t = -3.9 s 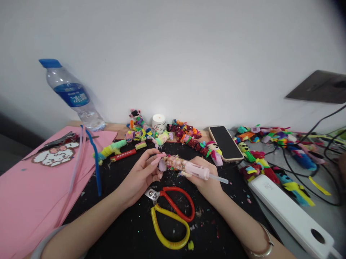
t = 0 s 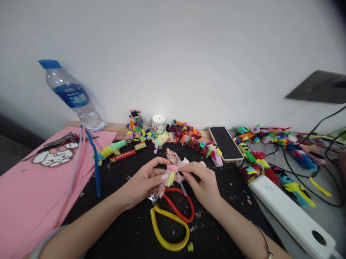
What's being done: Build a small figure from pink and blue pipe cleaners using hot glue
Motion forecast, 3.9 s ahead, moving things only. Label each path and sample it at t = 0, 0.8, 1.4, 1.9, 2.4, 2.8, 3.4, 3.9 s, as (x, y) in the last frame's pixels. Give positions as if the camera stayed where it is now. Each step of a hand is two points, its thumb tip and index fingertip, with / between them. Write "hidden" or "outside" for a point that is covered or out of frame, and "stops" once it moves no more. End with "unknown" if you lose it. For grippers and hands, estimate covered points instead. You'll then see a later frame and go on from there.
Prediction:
pink hot glue gun: (181, 163) (181, 163) (181, 163) (181, 163) (179, 167) (179, 163) (188, 170) (188, 170)
small pink multicolored pipe cleaner figure: (171, 174) (171, 173) (170, 173) (169, 173) (160, 161) (159, 160) (161, 161) (161, 162)
left hand: (170, 175)/(171, 167) (170, 173)/(170, 166) (170, 173)/(169, 167) (168, 173)/(170, 167) (159, 159)/(158, 153) (158, 158)/(156, 151) (159, 160)/(158, 154) (160, 160)/(158, 154)
right hand: (184, 171)/(179, 173) (182, 172)/(178, 175) (182, 173)/(178, 177) (174, 190)/(172, 188) (191, 175)/(181, 159) (188, 171)/(182, 159) (179, 176)/(185, 171) (178, 176)/(185, 173)

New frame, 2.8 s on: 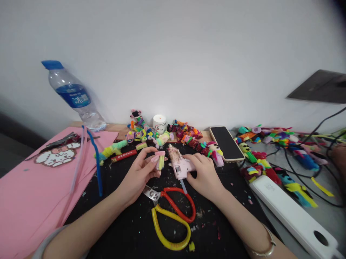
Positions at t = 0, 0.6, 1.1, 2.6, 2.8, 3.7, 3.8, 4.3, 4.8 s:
pink hot glue gun: (180, 163) (190, 170) (189, 170) (190, 168) (190, 168) (180, 165) (181, 163) stops
small pink multicolored pipe cleaner figure: (160, 160) (162, 161) (162, 162) (161, 160) (161, 160) (164, 165) (166, 169) stops
left hand: (160, 158)/(157, 151) (161, 160)/(159, 154) (161, 160)/(159, 154) (158, 159)/(157, 151) (159, 159)/(157, 151) (165, 164)/(163, 158) (166, 167)/(167, 161) (168, 174)/(169, 164) (170, 171)/(168, 161)
right hand: (189, 171)/(183, 159) (180, 175)/(186, 171) (179, 176)/(186, 172) (184, 171)/(188, 172) (184, 171)/(188, 172) (189, 173)/(184, 153) (182, 181)/(180, 160) (178, 183)/(172, 180) (185, 176)/(176, 174)

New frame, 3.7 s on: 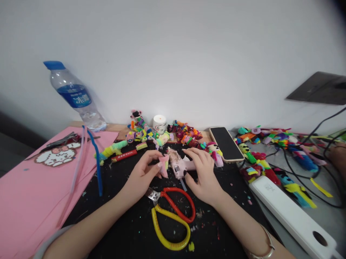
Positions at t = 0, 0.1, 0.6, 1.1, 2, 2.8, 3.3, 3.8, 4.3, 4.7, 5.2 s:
small pink multicolored pipe cleaner figure: (164, 165) (166, 169) (170, 170) (168, 168) (172, 172) (171, 174) (171, 174) (170, 174) (170, 172) (170, 171) (163, 164)
left hand: (165, 164)/(163, 158) (166, 167)/(167, 161) (168, 174)/(169, 164) (170, 171)/(168, 161) (170, 174)/(170, 163) (172, 175)/(170, 166) (172, 175)/(171, 166) (172, 172)/(170, 167) (169, 171)/(169, 167) (169, 172)/(171, 168) (164, 163)/(161, 155)
right hand: (188, 173)/(184, 153) (182, 181)/(180, 160) (178, 183)/(172, 180) (185, 176)/(176, 173) (186, 171)/(180, 172) (185, 171)/(179, 173) (185, 171)/(179, 173) (184, 173)/(178, 174) (184, 175)/(182, 179) (179, 184)/(178, 184) (191, 173)/(183, 157)

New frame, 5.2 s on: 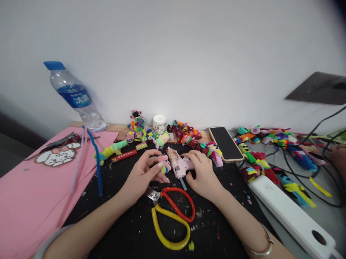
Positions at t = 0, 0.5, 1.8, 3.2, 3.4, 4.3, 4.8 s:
pink hot glue gun: (180, 165) (189, 164) (191, 169) (191, 169) (191, 169) (190, 161) (179, 163)
left hand: (164, 163)/(161, 155) (161, 159)/(160, 153) (160, 159)/(159, 152) (160, 159)/(159, 152) (160, 159)/(158, 152) (156, 156)/(155, 150) (165, 165)/(166, 159)
right hand: (191, 173)/(183, 157) (186, 166)/(186, 159) (181, 173)/(185, 168) (180, 174)/(187, 169) (181, 172)/(188, 169) (187, 165)/(188, 161) (185, 176)/(184, 161)

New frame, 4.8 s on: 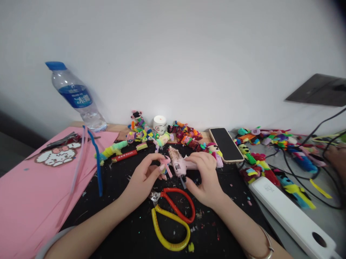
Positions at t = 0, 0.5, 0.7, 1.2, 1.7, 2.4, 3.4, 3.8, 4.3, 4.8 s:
pink hot glue gun: (180, 163) (181, 162) (181, 162) (181, 162) (181, 162) (181, 162) (181, 162) (181, 162) (180, 164) (189, 164)
small pink multicolored pipe cleaner figure: (165, 166) (172, 174) (172, 175) (172, 179) (172, 178) (173, 177) (172, 175) (171, 176) (164, 165) (162, 159)
left hand: (165, 166)/(166, 160) (170, 173)/(172, 169) (171, 173)/(172, 169) (171, 172)/(174, 169) (175, 180)/(174, 169) (174, 179)/(175, 170) (171, 176)/(174, 169) (170, 177)/(174, 171) (165, 164)/(163, 157) (160, 159)/(158, 152)
right hand: (185, 177)/(184, 162) (186, 179)/(183, 182) (185, 176)/(182, 179) (184, 176)/(182, 181) (182, 174)/(180, 180) (183, 175)/(181, 181) (184, 176)/(181, 181) (180, 185)/(175, 189) (190, 172)/(183, 157) (185, 167)/(185, 163)

